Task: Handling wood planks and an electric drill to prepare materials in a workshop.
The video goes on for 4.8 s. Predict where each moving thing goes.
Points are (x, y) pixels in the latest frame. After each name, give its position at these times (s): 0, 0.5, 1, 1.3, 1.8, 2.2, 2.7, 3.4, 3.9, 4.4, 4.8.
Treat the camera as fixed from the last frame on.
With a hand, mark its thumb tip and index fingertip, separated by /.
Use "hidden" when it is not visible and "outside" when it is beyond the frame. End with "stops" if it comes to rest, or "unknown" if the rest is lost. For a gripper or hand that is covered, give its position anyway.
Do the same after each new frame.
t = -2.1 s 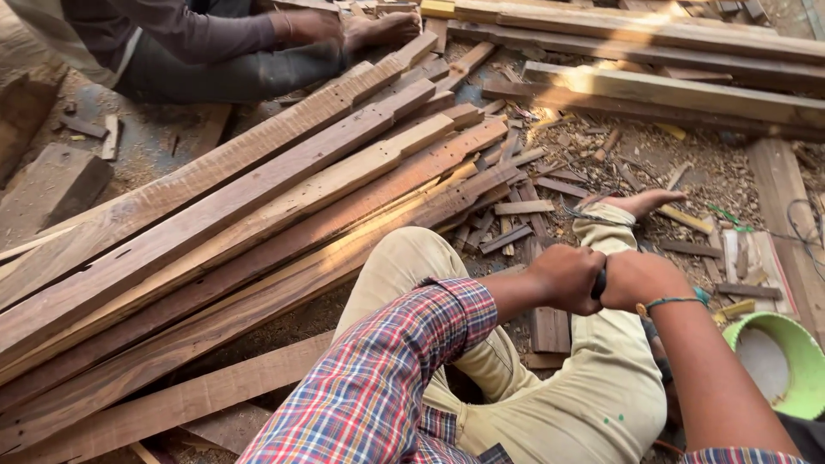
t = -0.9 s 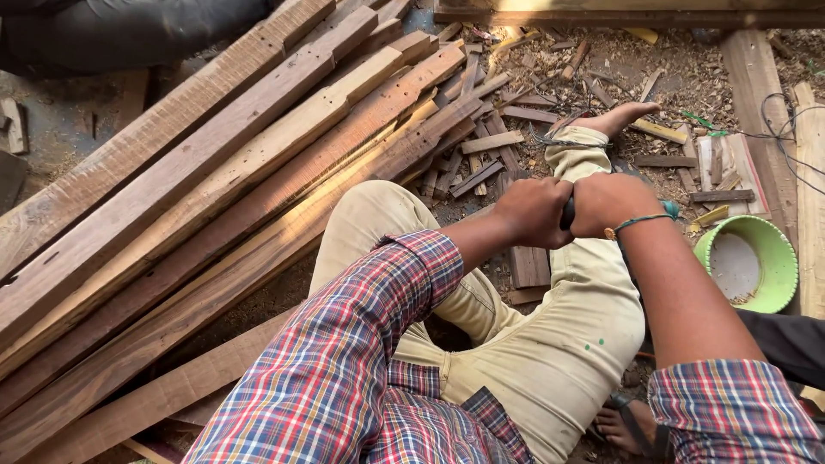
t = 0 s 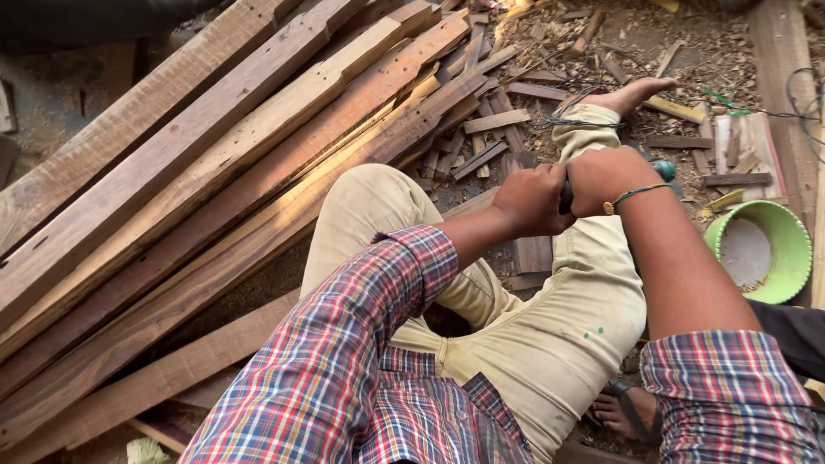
teal and black electric drill: (567, 195) (564, 203) (562, 204) (587, 184) (587, 178) (583, 176) (581, 177) (578, 167) (574, 161) (567, 163) (565, 167)
left hand: (572, 214)/(553, 184) (561, 219)/(549, 189) (557, 218)/(545, 190) (576, 204)/(568, 175) (580, 201)/(575, 165) (577, 197)/(570, 161) (572, 197)/(566, 162) (569, 188)/(566, 165) (567, 186)/(557, 163) (568, 185)/(553, 163) (572, 192)/(553, 171)
right hand: (584, 209)/(588, 196) (581, 209)/(586, 202) (584, 208)/(584, 203) (612, 198)/(615, 192) (607, 194)/(614, 184) (603, 194)/(610, 184) (603, 194)/(604, 182) (593, 187)/(598, 176) (583, 187)/(592, 174) (583, 186)/(582, 178) (578, 186)/(580, 178)

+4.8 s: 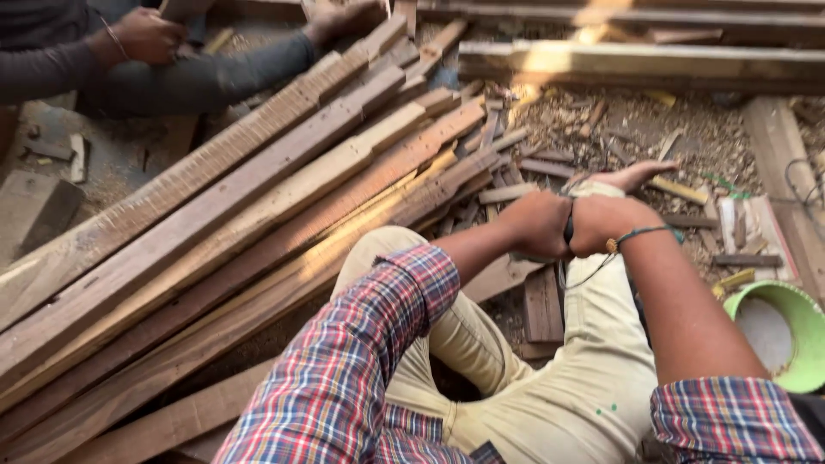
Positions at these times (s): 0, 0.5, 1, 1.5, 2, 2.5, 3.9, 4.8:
left hand: (575, 254)/(556, 233) (577, 252)/(566, 229) (578, 249)/(564, 229) (585, 246)/(570, 219) (586, 243)/(570, 217) (582, 242)/(568, 213) (585, 243)/(567, 210) (580, 236)/(568, 209)
right hand: (582, 248)/(584, 241) (577, 246)/(580, 236) (590, 248)/(595, 238) (599, 244)/(600, 236) (598, 243)/(600, 234) (595, 243)/(598, 232) stops

